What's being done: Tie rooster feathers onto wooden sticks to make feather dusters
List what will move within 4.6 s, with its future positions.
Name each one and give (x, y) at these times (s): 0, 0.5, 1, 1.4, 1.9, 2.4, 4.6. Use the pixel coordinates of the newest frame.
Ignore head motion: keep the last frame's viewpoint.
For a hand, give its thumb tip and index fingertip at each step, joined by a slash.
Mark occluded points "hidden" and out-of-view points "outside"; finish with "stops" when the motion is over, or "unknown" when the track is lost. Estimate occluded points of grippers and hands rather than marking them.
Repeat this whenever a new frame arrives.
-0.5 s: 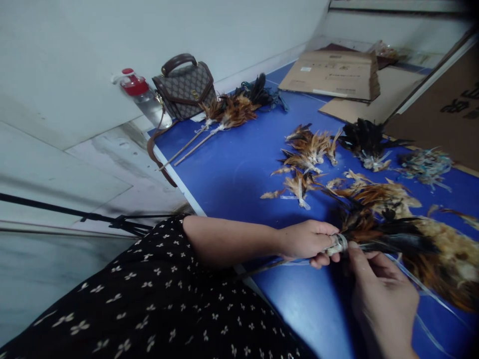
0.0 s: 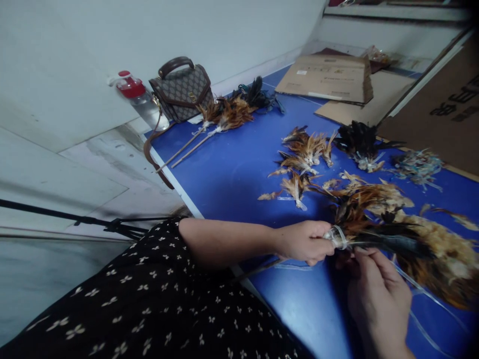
feather duster on wooden stick: (346, 235) (350, 234) (341, 215) (336, 208) (336, 207) (335, 208) (344, 209)
translucent plastic string: (351, 248) (354, 250) (347, 244) (355, 244) (359, 243) (368, 251) (378, 241)
left hand: (338, 253)/(333, 247) (344, 256)/(337, 245) (341, 237)/(329, 227) (351, 233)/(329, 220) (350, 232)/(329, 218) (351, 234)/(325, 219) (360, 229)/(325, 219)

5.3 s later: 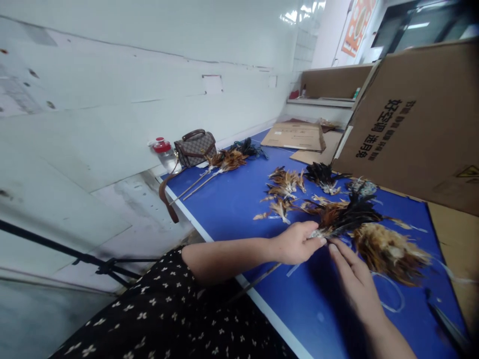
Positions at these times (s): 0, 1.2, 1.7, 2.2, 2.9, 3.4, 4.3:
feather duster on wooden stick: (325, 231) (341, 241) (331, 243) (329, 243) (328, 251) (317, 249) (310, 254)
translucent plastic string: (335, 242) (340, 244) (330, 240) (325, 236) (325, 253) (316, 254) (312, 241)
left hand: (333, 248)/(316, 243) (335, 260)/(334, 223) (327, 240)/(314, 251) (332, 233)/(323, 235) (327, 251)/(326, 257) (317, 256)/(316, 257) (315, 264)/(312, 260)
right hand: (330, 246)/(324, 247) (335, 240)/(343, 259) (332, 240)/(337, 255) (331, 239)/(337, 256) (323, 240)/(336, 265) (313, 249)/(322, 272) (309, 235)/(313, 248)

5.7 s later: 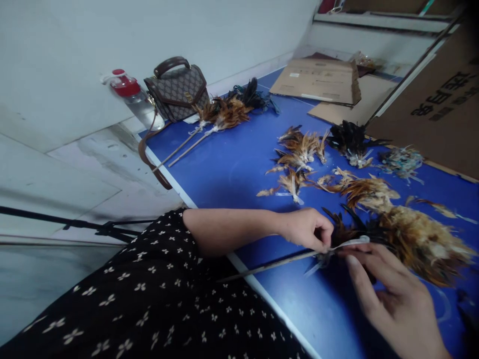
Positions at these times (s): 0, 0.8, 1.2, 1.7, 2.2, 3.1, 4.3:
feather duster on wooden stick: (331, 250) (332, 250) (330, 247) (328, 243) (329, 247) (336, 252) (338, 264)
translucent plastic string: (350, 242) (348, 250) (344, 245) (343, 232) (343, 237) (348, 240) (357, 254)
left hand: (326, 263)/(325, 250) (335, 256)/(330, 259) (324, 249)/(319, 246) (317, 239)/(314, 234) (355, 248)/(332, 239) (350, 241)/(329, 236) (360, 278)/(344, 257)
right hand: (343, 264)/(335, 257) (343, 250)/(339, 249) (351, 250)/(348, 264) (343, 260)/(340, 267) (373, 245)/(369, 275) (389, 263)/(386, 290) (350, 255)/(352, 255)

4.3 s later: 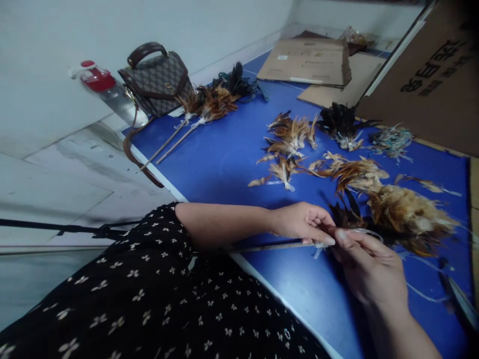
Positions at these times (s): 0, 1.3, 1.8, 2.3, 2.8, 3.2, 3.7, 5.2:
feather duster on wooden stick: (328, 244) (320, 240) (321, 242) (318, 241) (317, 239) (316, 239) (315, 239) (320, 242)
translucent plastic string: (346, 233) (348, 227) (352, 214) (351, 213) (351, 214) (348, 213) (346, 214) (362, 234)
left hand: (348, 255)/(334, 237) (326, 254)/(323, 239) (329, 245)/(324, 239) (333, 239)/(324, 233) (333, 231)/(322, 227) (330, 226)/(323, 223) (328, 221)/(322, 219) (315, 247)/(314, 247)
right hand: (339, 234)/(342, 234) (349, 232)/(351, 224) (326, 247)/(333, 214) (325, 243)/(325, 219) (323, 243)/(323, 238) (322, 242)/(317, 236) (318, 243)/(314, 235) (324, 240)/(324, 248)

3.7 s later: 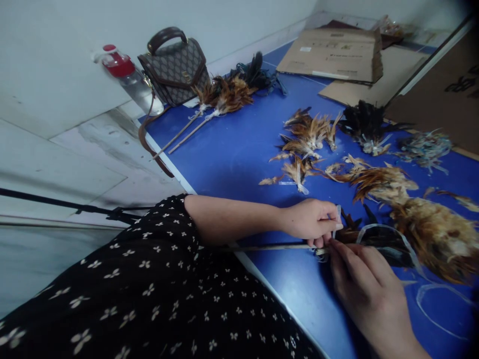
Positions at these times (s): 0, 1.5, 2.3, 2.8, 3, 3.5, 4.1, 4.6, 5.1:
feather duster on wooden stick: (328, 249) (333, 253) (333, 252) (335, 249) (334, 249) (337, 248) (385, 219) (412, 272) (410, 279)
translucent plastic string: (367, 226) (383, 251) (381, 248) (352, 253) (350, 254) (360, 248) outside outside outside
left hand: (344, 231)/(337, 228) (327, 257)/(325, 257) (326, 264)/(325, 250) (315, 252)/(315, 245) (314, 251)/(314, 244) (328, 264)/(328, 243) (414, 243)/(364, 229) (453, 310)/(392, 285) (436, 305)/(401, 297)
right hand: (331, 254)/(328, 245) (338, 252)/(337, 260) (334, 251)/(334, 258) (342, 255)/(342, 262) (349, 258)/(347, 265) (356, 249)/(353, 254) (415, 261)/(403, 244) (444, 262)/(399, 274) (455, 273)/(405, 267)

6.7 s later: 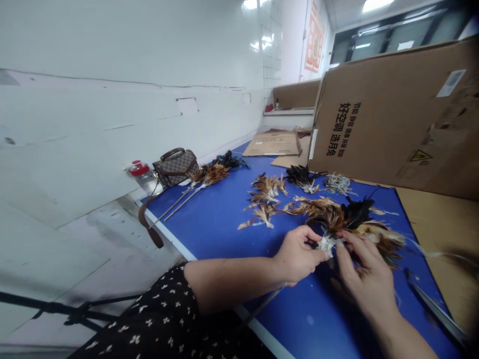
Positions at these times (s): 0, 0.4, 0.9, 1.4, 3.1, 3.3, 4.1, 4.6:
feather duster on wooden stick: (327, 242) (328, 248) (319, 217) (312, 220) (245, 195) (244, 194) (250, 195) (245, 192)
translucent plastic string: (338, 245) (333, 257) (329, 244) (324, 239) (292, 227) (279, 223) (269, 222) (254, 216)
left hand: (339, 256)/(318, 242) (339, 260)/(319, 246) (330, 217)/(311, 216) (314, 220)/(305, 220) (247, 191)/(243, 189) (246, 188)/(243, 187) (251, 187)/(254, 192) (243, 187)/(255, 198)
right hand: (338, 244)/(334, 235) (339, 244)/(336, 241) (340, 243)/(347, 226) (323, 245)/(325, 234) unknown

